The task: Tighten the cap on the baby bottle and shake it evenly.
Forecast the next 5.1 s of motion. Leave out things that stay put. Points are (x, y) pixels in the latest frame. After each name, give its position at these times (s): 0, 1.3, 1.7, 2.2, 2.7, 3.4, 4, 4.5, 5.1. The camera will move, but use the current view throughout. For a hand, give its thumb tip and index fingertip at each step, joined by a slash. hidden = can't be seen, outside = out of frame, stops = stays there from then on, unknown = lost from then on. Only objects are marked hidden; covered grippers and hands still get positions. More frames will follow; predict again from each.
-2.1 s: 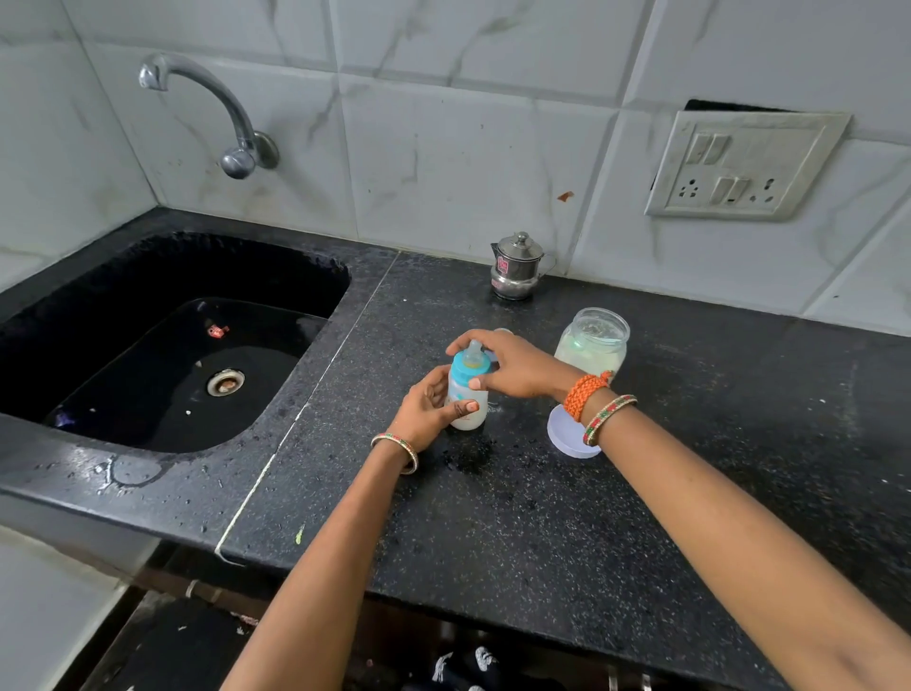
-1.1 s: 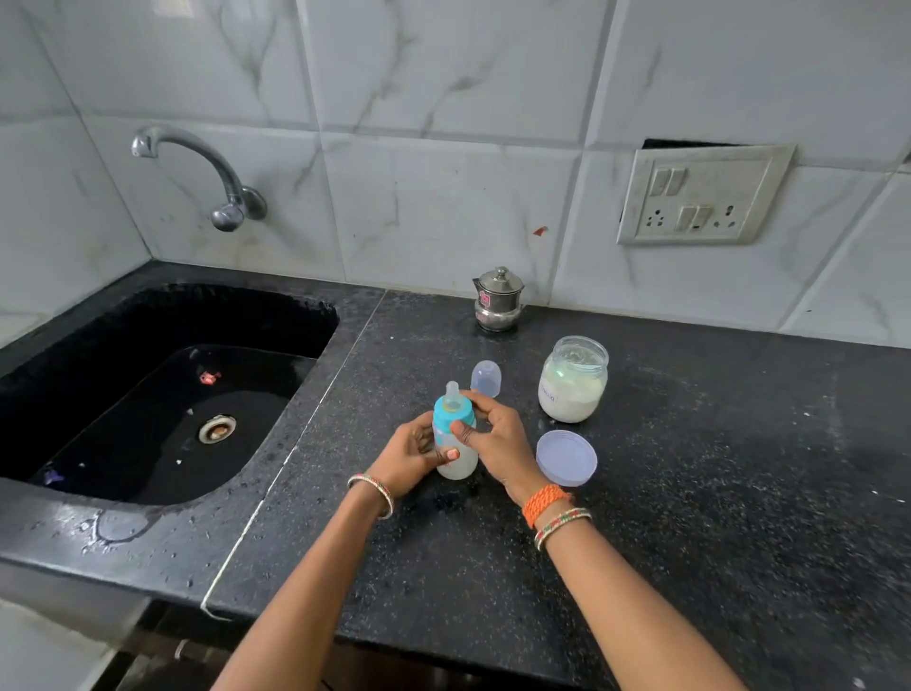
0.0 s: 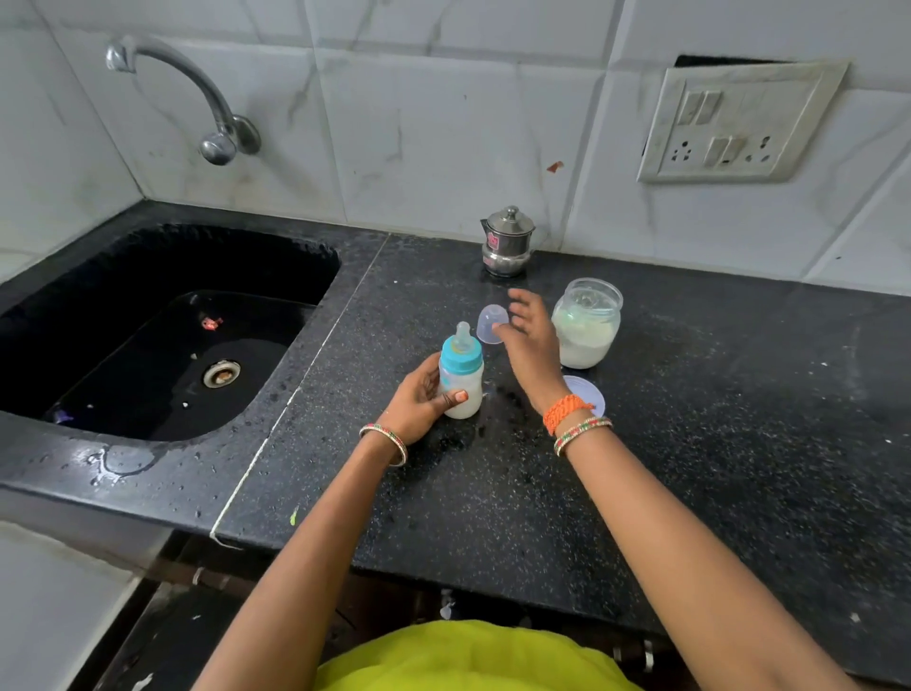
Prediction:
baby bottle with blue collar: (461, 378) (454, 379) (449, 379) (454, 378) (452, 378) (541, 269) (657, 155) (615, 167) (593, 217)
clear bottle cap: (492, 323) (459, 335) (455, 338) (457, 337) (460, 339) (591, 227) (753, 113) (698, 104) (657, 162)
left hand: (462, 398)/(460, 359) (460, 399)/(454, 361) (458, 399)/(451, 364) (453, 389)/(455, 359) (451, 405)/(452, 360) (474, 306)/(483, 297) (517, 251)/(524, 224) (485, 220)/(519, 233) (549, 235)/(552, 244)
right hand: (496, 326)/(507, 294) (452, 348)/(454, 305) (443, 354)/(444, 319) (438, 360)/(443, 318) (426, 382)/(451, 317) (535, 254)/(595, 214) (645, 126)/(761, 97) (621, 129)/(728, 79) (632, 169)/(668, 138)

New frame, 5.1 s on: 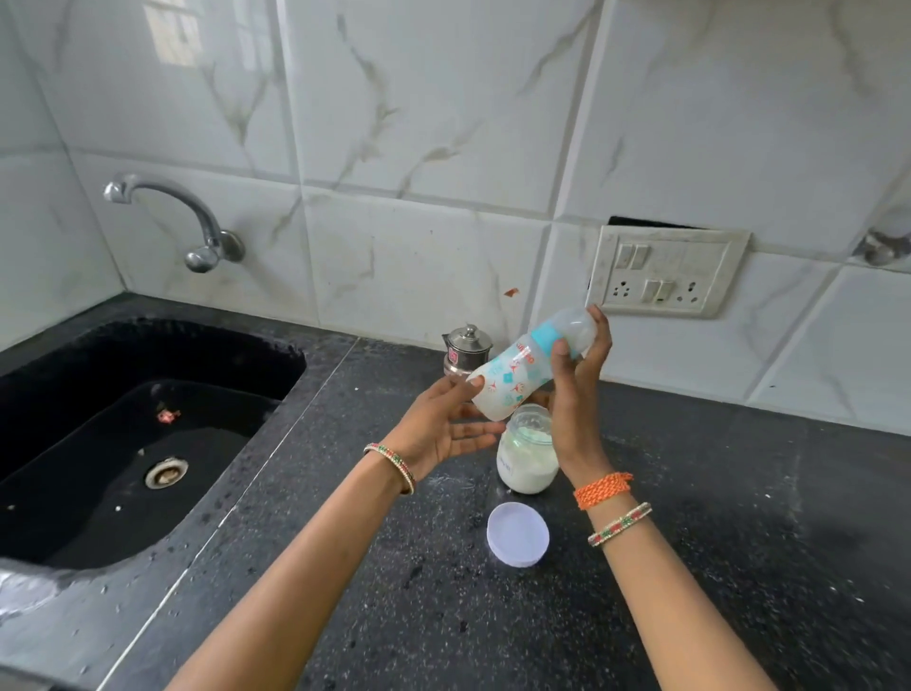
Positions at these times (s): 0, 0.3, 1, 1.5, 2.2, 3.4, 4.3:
baby bottle with blue collar: (522, 368) (523, 369) (516, 337) (506, 353) (483, 362) (504, 342) (499, 333)
clear bottle cap: (574, 328) (575, 329) (575, 299) (541, 295) (516, 310) (529, 276) (543, 335)
left hand: (483, 381)/(488, 386) (499, 407)/(476, 381) (413, 377)/(427, 376) (422, 383)/(433, 379) (441, 392)/(456, 378) (406, 373)/(413, 352) (411, 373)/(423, 356)
right hand: (551, 334)/(586, 305) (505, 348)/(592, 304) (511, 307)/(592, 273) (502, 324)/(566, 272) (483, 328)/(518, 296) (477, 316)/(517, 273) (460, 333)/(522, 299)

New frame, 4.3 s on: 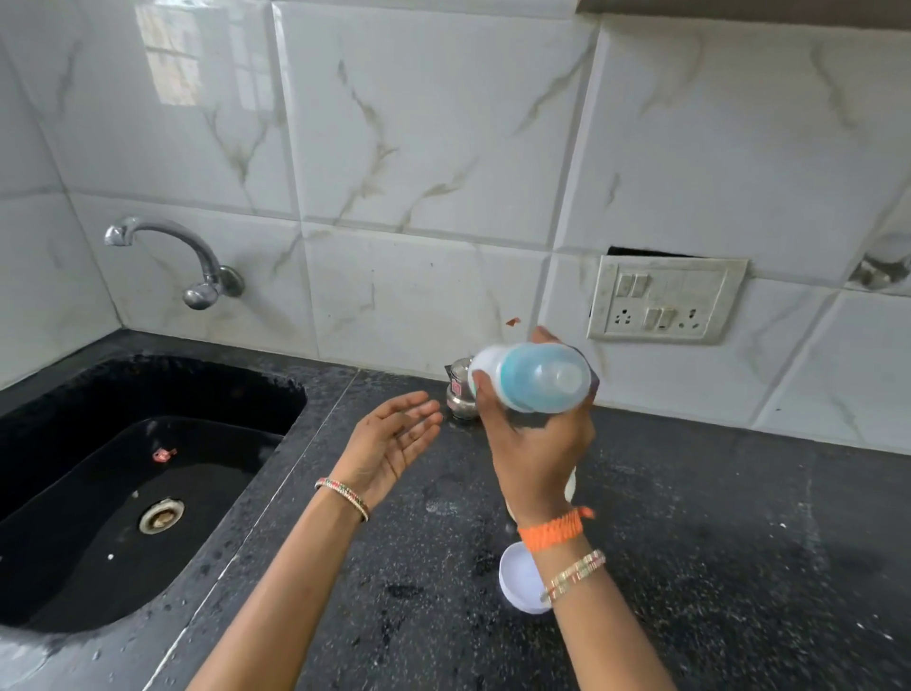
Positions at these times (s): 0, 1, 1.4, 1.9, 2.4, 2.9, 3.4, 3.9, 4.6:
baby bottle with blue collar: (510, 376) (483, 369) (465, 398) (503, 375) (485, 396) (494, 365) (545, 341) (518, 379) (504, 377)
clear bottle cap: (555, 378) (548, 331) (490, 330) (553, 321) (537, 340) (568, 311) (609, 294) (551, 326) (553, 329)
left hand: (418, 414)/(429, 395) (391, 382)/(429, 390) (396, 401)/(425, 401) (436, 390)/(472, 408) (463, 427)/(452, 374) (437, 386)/(439, 376) (407, 379)/(431, 374) (420, 361)/(442, 363) (420, 380)/(439, 376)
right hand: (471, 377)/(533, 341) (489, 329)/(541, 307) (448, 354)/(499, 298) (514, 335)/(558, 306) (474, 363)/(566, 308) (506, 319)/(579, 284) (563, 299)/(632, 278) (514, 342)/(565, 299) (507, 337)/(554, 308)

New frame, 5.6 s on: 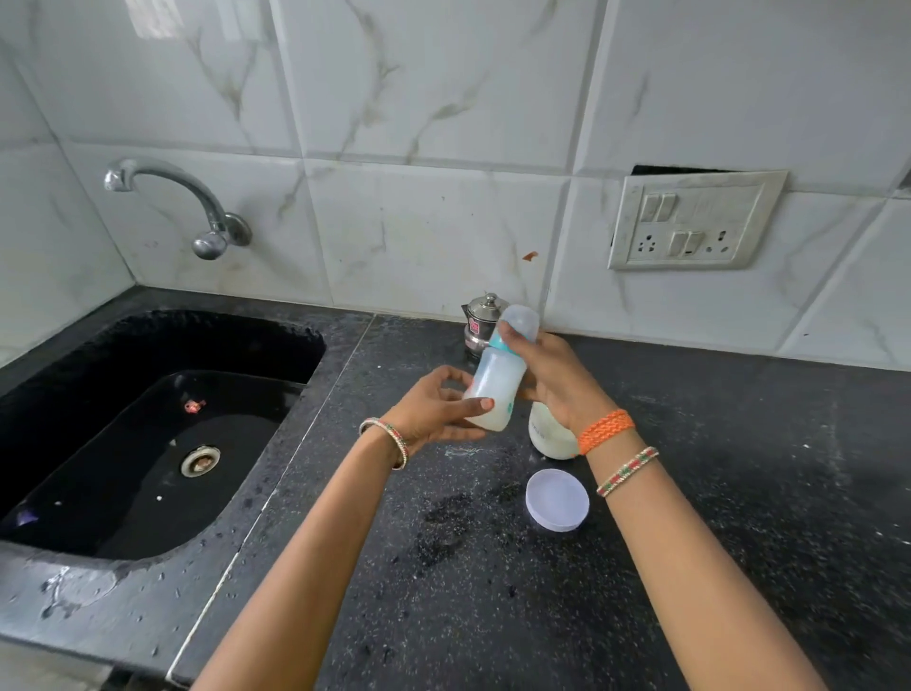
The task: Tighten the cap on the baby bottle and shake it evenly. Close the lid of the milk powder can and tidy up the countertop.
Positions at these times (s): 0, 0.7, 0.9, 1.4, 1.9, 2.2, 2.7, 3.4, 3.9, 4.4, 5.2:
baby bottle with blue collar: (498, 378) (472, 412) (474, 424) stops
clear bottle cap: (520, 323) (474, 366) (474, 389) stops
milk powder jar: (552, 429) (552, 429) (552, 429) (552, 429) (552, 429) (570, 411) (575, 422) (575, 437) (574, 439) stops
lavender jar lid: (557, 500) (557, 500) (557, 500) (548, 501) (590, 369) (583, 340) (571, 397) (567, 406) (573, 407) (559, 406) (561, 407)
left hand: (488, 406)/(478, 386) (430, 438)/(436, 431) (434, 440)/(440, 432) (448, 446)/(458, 439) (517, 462)/(527, 455) (555, 443)/(533, 414) (591, 446)/(550, 389) (586, 456)/(548, 399) (589, 456)/(548, 402) (587, 457)/(553, 407) (579, 458)/(542, 400)
right hand: (498, 328)/(497, 336) (467, 427)/(477, 399) (471, 444)/(479, 407) (530, 475)/(528, 444) (565, 399)/(592, 341) (560, 353)/(584, 326) (567, 428)/(549, 371) (565, 437)/(549, 385) (547, 402)/(583, 383) (540, 414)/(545, 394) (552, 435)/(542, 392)

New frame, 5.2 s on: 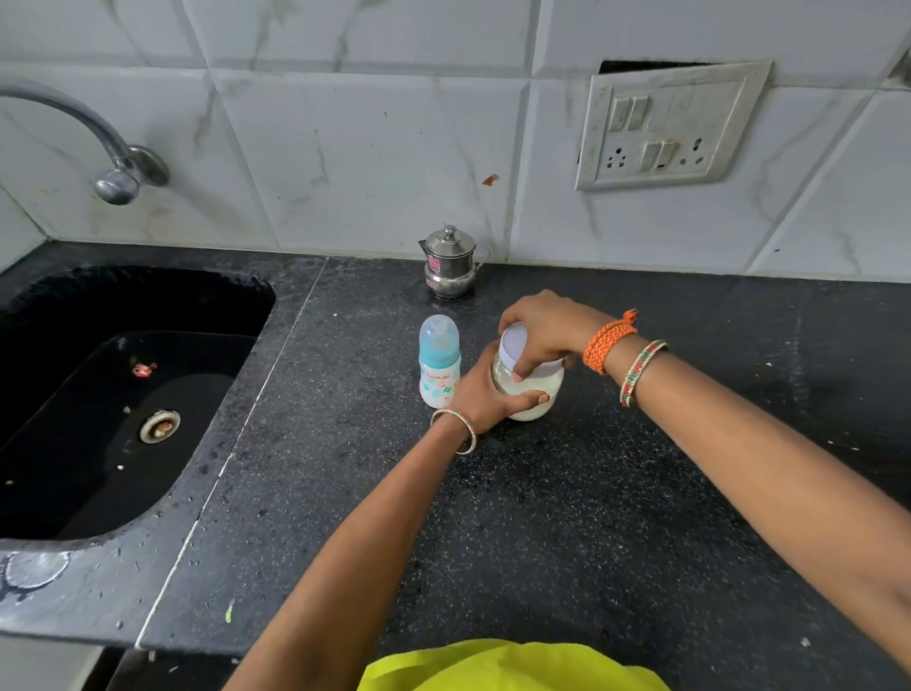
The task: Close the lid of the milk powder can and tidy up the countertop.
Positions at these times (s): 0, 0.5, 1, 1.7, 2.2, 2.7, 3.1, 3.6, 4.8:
baby bottle with blue collar: (440, 370) (440, 370) (440, 370) (440, 370) (440, 370) (440, 370) (440, 370) (440, 370) (463, 356)
clear bottle cap: (438, 333) (438, 333) (438, 333) (438, 333) (438, 333) (438, 333) (438, 333) (438, 333) (465, 320)
milk powder jar: (528, 382) (526, 382) (526, 384) (527, 385) (530, 385) (530, 383) (541, 312) (528, 262) (528, 265)
lavender jar lid: (522, 346) (522, 351) (524, 353) (526, 353) (530, 353) (525, 356) (549, 284) (525, 235) (533, 237)
left hand: (544, 396)/(506, 339) (544, 395)/(504, 337) (544, 398)/(504, 341) (539, 404)/(508, 346) (548, 408)/(512, 347) (553, 413)/(497, 348) (436, 225)/(458, 221) (429, 264)/(448, 262) (409, 371)/(424, 361)
right hand: (515, 376)/(504, 331) (534, 378)/(491, 337) (547, 376)/(496, 329) (545, 383)/(493, 339) (532, 389)/(502, 334) (537, 390)/(505, 333) (572, 310)/(525, 274) (528, 261)/(506, 241) (458, 371)/(469, 339)

